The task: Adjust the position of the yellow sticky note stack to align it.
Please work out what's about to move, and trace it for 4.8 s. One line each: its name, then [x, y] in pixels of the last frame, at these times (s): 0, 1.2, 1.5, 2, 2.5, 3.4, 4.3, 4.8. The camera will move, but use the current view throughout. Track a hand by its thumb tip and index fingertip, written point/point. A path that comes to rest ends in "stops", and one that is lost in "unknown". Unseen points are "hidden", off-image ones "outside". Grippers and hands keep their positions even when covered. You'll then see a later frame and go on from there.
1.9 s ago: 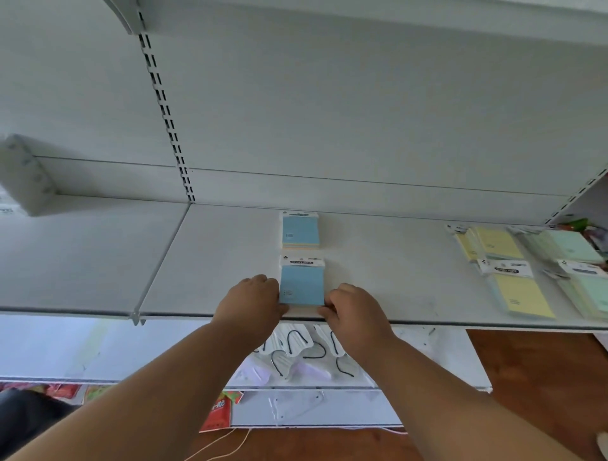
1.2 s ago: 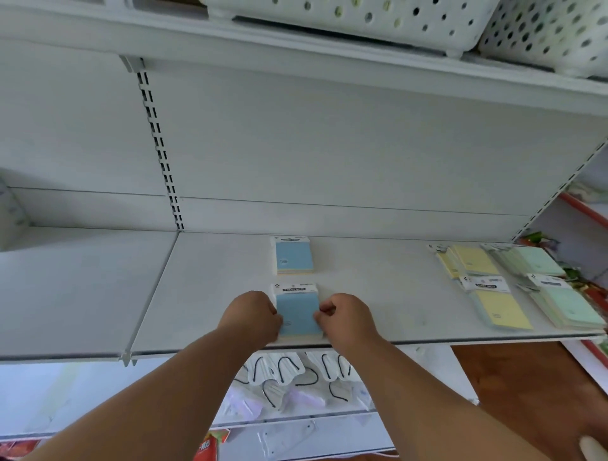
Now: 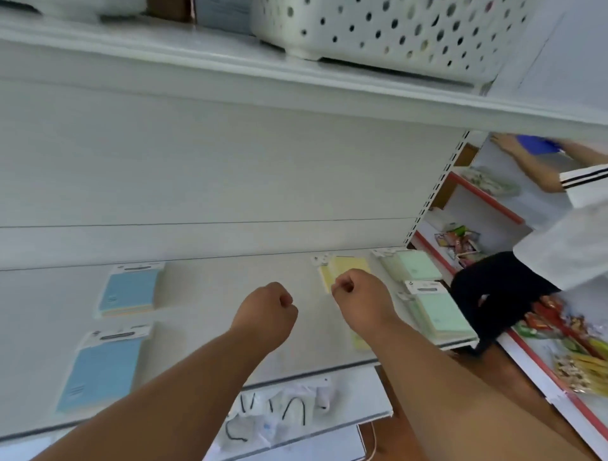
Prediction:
small yellow sticky note stack: [344, 267] [268, 290] [271, 287] [269, 283] [270, 275] stops
left hand: [286, 303]/[290, 299] [248, 312]/[258, 280] [251, 307]/[262, 275] [251, 286]/[252, 293] [235, 288]/[238, 278] [246, 296]/[244, 285] [253, 293]/[254, 283] [256, 280]/[255, 288]
right hand: [337, 284]/[337, 285] [280, 311]/[277, 282] [284, 302]/[280, 278] [284, 276]/[286, 294] [299, 274]/[300, 288] [277, 272]/[295, 290] [286, 284]/[282, 271] [283, 267]/[293, 283]

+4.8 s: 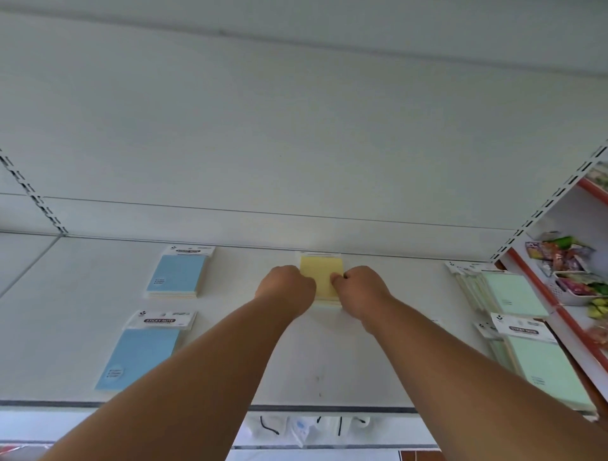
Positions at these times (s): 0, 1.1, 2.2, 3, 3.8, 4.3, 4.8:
large yellow sticky note stack: [436, 360] [436, 360] [436, 360] [436, 360] [436, 360] [447, 378] [394, 389]
left hand: [301, 283]/[299, 292] [303, 293]/[291, 293] [303, 276]/[295, 289] [296, 288]/[299, 273] [289, 303]/[301, 304] [388, 363]/[378, 371] [350, 377]/[350, 385]
right hand: [333, 272]/[342, 293] [340, 303]/[354, 305] [339, 277]/[338, 291] [352, 292]/[342, 304] [360, 302]/[346, 310] [438, 356]/[449, 343] [385, 366]/[395, 376]

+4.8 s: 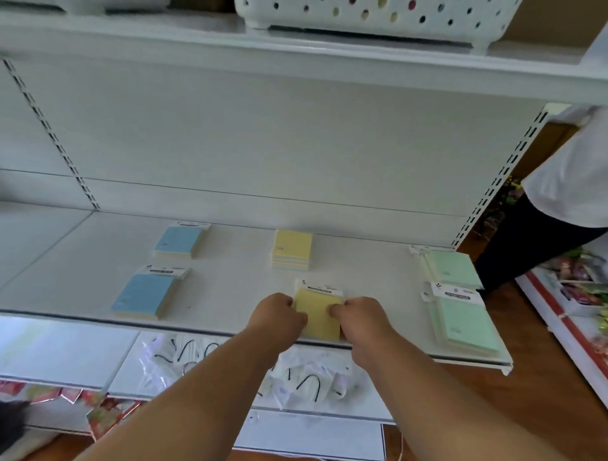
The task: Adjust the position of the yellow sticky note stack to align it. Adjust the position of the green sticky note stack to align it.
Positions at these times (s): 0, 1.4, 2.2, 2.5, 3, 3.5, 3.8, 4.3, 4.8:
large yellow sticky note stack: [318, 312] [277, 304] [283, 302] [285, 302] [282, 301] [288, 297] stops
left hand: [299, 316]/[298, 322] [253, 305]/[256, 318] [264, 320]/[253, 321] [247, 320]/[251, 317] [265, 298]/[260, 309] [253, 273]/[247, 285] [300, 272]/[299, 278] [397, 280]/[402, 279] [436, 258]/[430, 266]
right hand: [329, 311]/[334, 317] [306, 293]/[307, 323] [296, 327]/[311, 332] [314, 332]/[316, 334] [308, 298]/[313, 315] [324, 282]/[321, 293] [343, 287]/[341, 297] [450, 267]/[447, 269] [445, 263]/[444, 259]

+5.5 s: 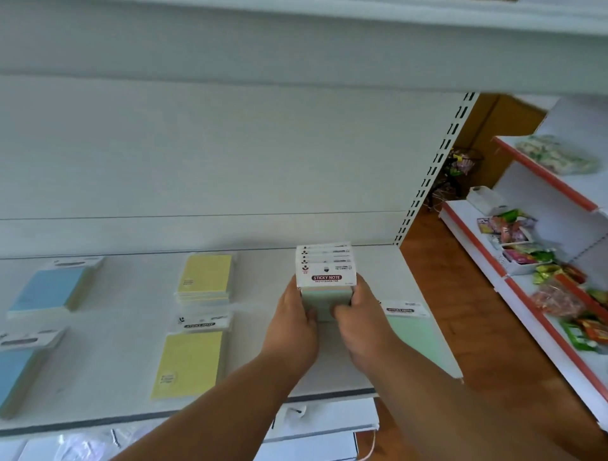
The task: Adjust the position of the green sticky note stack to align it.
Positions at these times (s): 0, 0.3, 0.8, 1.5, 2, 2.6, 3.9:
small green sticky note stack: [326, 282] [326, 290] [323, 266] [329, 268] [335, 266] stops
left hand: [306, 311]/[306, 274] [303, 317]/[305, 278] [305, 277]/[299, 286] [315, 298]/[299, 291] [320, 289]/[309, 291] [312, 286]/[304, 291] [321, 270]/[317, 287]
right hand: [338, 316]/[329, 270] [339, 321]/[340, 280] [326, 265]/[337, 281] [349, 301]/[363, 301] [361, 289]/[372, 290] [358, 282]/[373, 291] [359, 271]/[359, 279]

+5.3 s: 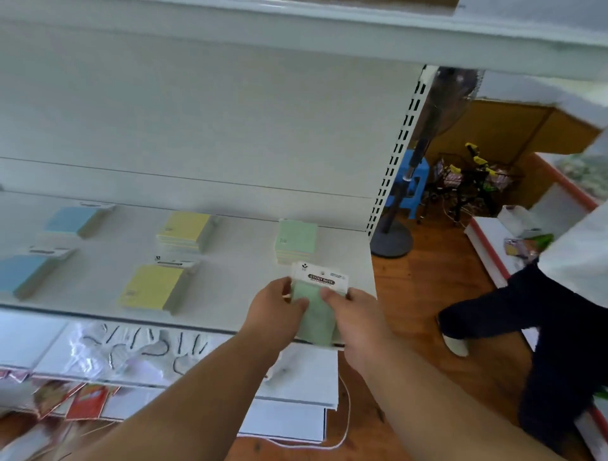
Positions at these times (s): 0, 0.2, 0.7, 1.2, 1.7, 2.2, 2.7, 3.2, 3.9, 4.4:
large green sticky note stack: [316, 304] [295, 285] [285, 287] [283, 294] [287, 299] stops
left hand: [301, 298]/[302, 284] [277, 294]/[289, 271] [260, 302]/[274, 278] [260, 296]/[265, 306] [254, 296]/[255, 308] [271, 322]/[258, 320] [271, 320]/[259, 317] [263, 320]/[252, 324] [252, 302]/[256, 292] [269, 295]/[264, 308]
right hand: [321, 290]/[324, 294] [300, 283]/[308, 269] [291, 306]/[303, 275] [298, 298]/[295, 301] [316, 295]/[316, 313] [306, 328]/[316, 334] [307, 326]/[317, 330] [306, 330]/[316, 337] [329, 311]/[323, 311] [308, 300]/[306, 303]

